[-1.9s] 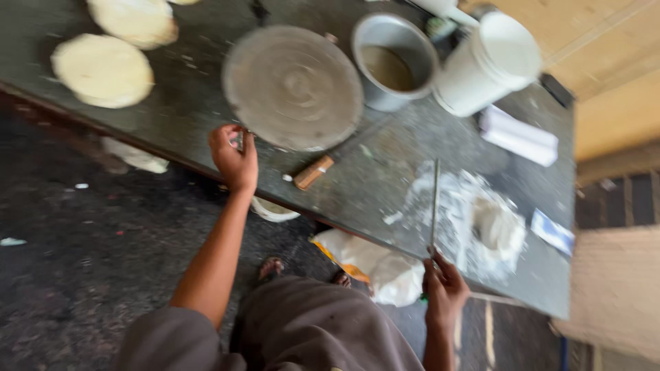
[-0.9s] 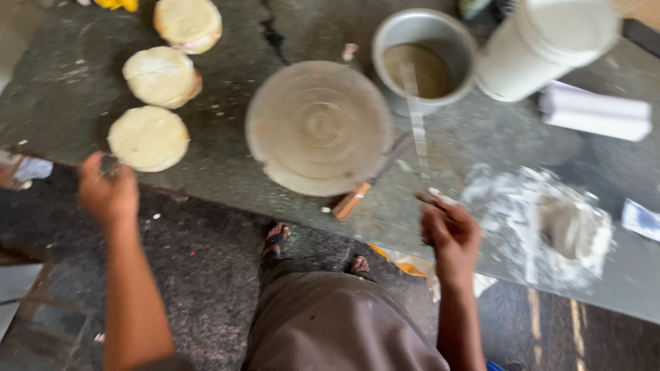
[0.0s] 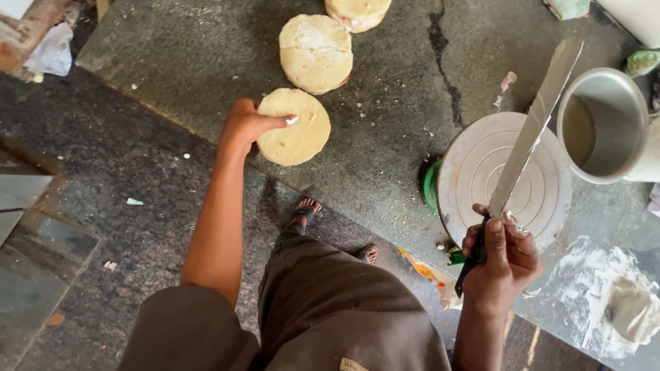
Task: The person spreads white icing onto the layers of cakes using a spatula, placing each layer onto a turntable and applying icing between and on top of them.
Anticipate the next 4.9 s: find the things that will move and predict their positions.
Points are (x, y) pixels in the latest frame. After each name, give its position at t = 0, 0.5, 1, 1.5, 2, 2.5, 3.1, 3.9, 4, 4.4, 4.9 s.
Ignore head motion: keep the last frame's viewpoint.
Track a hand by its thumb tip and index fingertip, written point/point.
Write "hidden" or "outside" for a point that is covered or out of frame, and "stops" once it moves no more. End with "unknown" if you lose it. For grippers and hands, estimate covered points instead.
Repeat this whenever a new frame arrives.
round layered sponge cake: (293, 127) (288, 127) (339, 172) (531, 227) (562, 235) (510, 203) (512, 186) (507, 206) (513, 206) stops
long icing spatula with green handle: (516, 170) (521, 206) (561, 257) (576, 340) (579, 328) (567, 311) (605, 351) stops
left hand: (292, 121)/(283, 114) (281, 122)/(270, 102) (290, 152)/(309, 142) (476, 183)/(476, 155) (518, 186)/(532, 135) (523, 204)/(525, 183) (524, 160)/(528, 144) (508, 158)/(502, 149) (519, 179)/(520, 158) (512, 173)/(515, 155) (521, 169)/(516, 153)
right hand: (497, 223)/(499, 215) (503, 246)/(505, 238) (536, 288)/(536, 281) (557, 345)/(559, 340) (553, 334)/(557, 336) (547, 315)/(561, 316) (558, 184)/(546, 167) (559, 217)/(531, 185) (562, 202)/(533, 169) (533, 198)/(525, 177) (535, 196)/(522, 171)

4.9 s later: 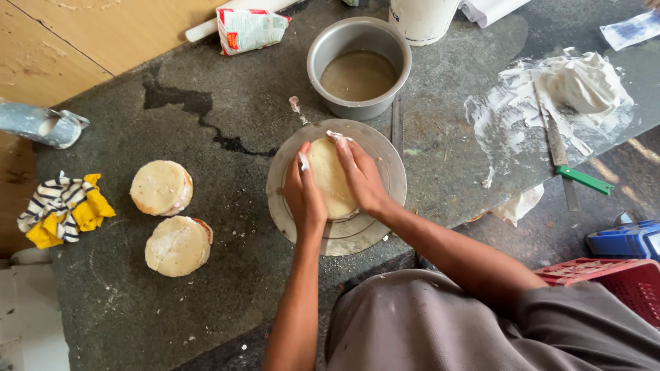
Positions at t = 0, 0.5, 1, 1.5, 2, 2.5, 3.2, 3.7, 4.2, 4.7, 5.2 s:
round layered sponge cake: (333, 178) (333, 171) (339, 178) (343, 180) (339, 175) (344, 177) (347, 174) (343, 169) (345, 170) (348, 165) (371, 146)
left hand: (305, 157)/(307, 142) (306, 152)/(307, 139) (319, 161)/(315, 140) (311, 159)/(314, 143) (294, 162)/(293, 147) (314, 162)/(311, 143) (306, 168)/(304, 152) (309, 167)/(301, 146) (308, 158)/(315, 141) (301, 161)/(301, 145) (287, 168)/(271, 156)
right hand: (345, 146)/(334, 136) (356, 141)/(342, 135) (355, 140)/(343, 137) (363, 140)/(344, 142) (368, 127)/(339, 135) (369, 131)/(342, 138) (376, 117)/(351, 126) (344, 127)/(335, 120) (354, 123)/(338, 119) (382, 110)/(358, 110) (468, 137)/(457, 131)

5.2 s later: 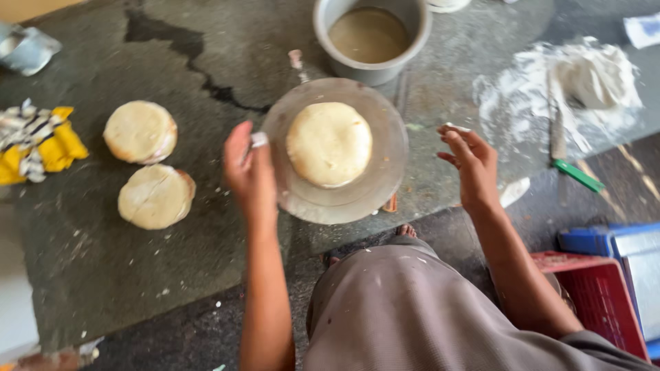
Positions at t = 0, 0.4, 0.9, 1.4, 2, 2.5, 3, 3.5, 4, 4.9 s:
round layered sponge cake: (329, 144) (329, 144) (329, 144) (329, 144) (329, 144) (329, 144) (329, 144) (329, 144) (403, 154) (397, 152)
long icing spatula with green handle: (557, 137) (557, 137) (557, 137) (557, 137) (557, 137) (557, 137) (557, 137) (557, 137) (557, 137) (579, 154)
round metal cake turntable: (334, 150) (339, 167) (363, 146) (371, 132) (368, 144) (331, 133) (326, 146) (393, 149) (402, 152) (402, 152)
left hand: (260, 140)/(246, 125) (272, 182)/(279, 178) (323, 191)/(319, 188) (298, 124)/(289, 109) (260, 130)/(253, 117) (258, 139)/(234, 128) (279, 108)/(285, 121) (337, 173)/(335, 172) (418, 186)/(370, 151) (429, 179)/(392, 161)
right hand: (455, 134)/(446, 126) (447, 147)/(439, 142) (459, 121)/(452, 106) (459, 100)/(465, 77) (418, 98)/(419, 91) (453, 87)/(462, 70) (537, 152)/(535, 131) (494, 173)/(491, 140) (501, 174)/(522, 142) (580, 196)/(592, 169)

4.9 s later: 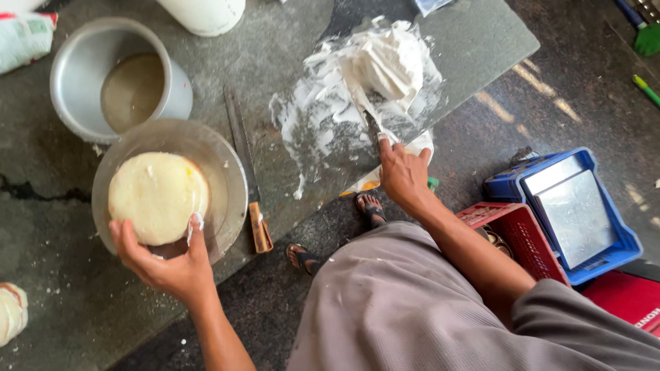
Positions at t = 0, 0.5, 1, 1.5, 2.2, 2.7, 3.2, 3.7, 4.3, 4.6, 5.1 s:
round layered sponge cake: (158, 198) (136, 201) (148, 187) (153, 189) (159, 193) (175, 185) stops
long icing spatula with green handle: (375, 128) (364, 136) (435, 84) (401, 85) (373, 147) (264, 104) (318, 73) (369, 161) (340, 169) (350, 211) (301, 163)
round metal cake turntable: (170, 194) (170, 194) (170, 194) (170, 194) (170, 194) (170, 194) (186, 191) (188, 190) (180, 190) stops
left hand: (198, 214)/(130, 220) (187, 210)/(111, 240) (183, 206)/(120, 225) (191, 210)/(126, 227) (184, 214)/(126, 232) (154, 247)/(119, 257) (170, 268)/(204, 246) (212, 256)/(247, 228) (249, 214)/(270, 201) (238, 244)/(271, 227) (73, 280)/(147, 214)
right hand: (382, 168)/(386, 140) (375, 171)/(380, 149) (440, 110)/(440, 113) (429, 125)/(424, 114) (391, 166)/(383, 156) (294, 149)/(295, 147) (340, 132)/(340, 132) (391, 193)/(382, 195) (359, 189)/(365, 193) (371, 226)/(368, 227) (335, 197)/(328, 198)

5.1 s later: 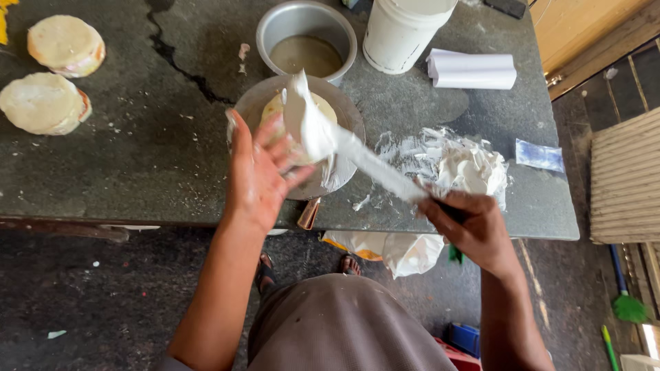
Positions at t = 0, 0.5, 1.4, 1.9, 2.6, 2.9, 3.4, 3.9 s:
long icing spatula with green handle: (392, 180) (426, 148) (461, 243) (426, 197) (392, 224) (435, 206) (430, 202) (417, 215)
round metal cake turntable: (297, 136) (297, 136) (297, 136) (301, 139) (304, 135) (302, 137) (313, 137) (320, 137)
left hand: (235, 122)/(291, 125) (246, 174)/(233, 155) (406, 262)/(401, 226) (303, 193)/(314, 193) (313, 193)/(326, 196) (293, 199)/(293, 206) (339, 233)/(306, 183) (359, 245)/(340, 179)
right hand: (427, 213)/(419, 211) (456, 192)/(448, 196) (468, 291)/(469, 282) (452, 226)/(446, 227) (425, 252)/(417, 244) (461, 240)/(452, 230) (454, 231)/(447, 236) (445, 245)/(436, 237)

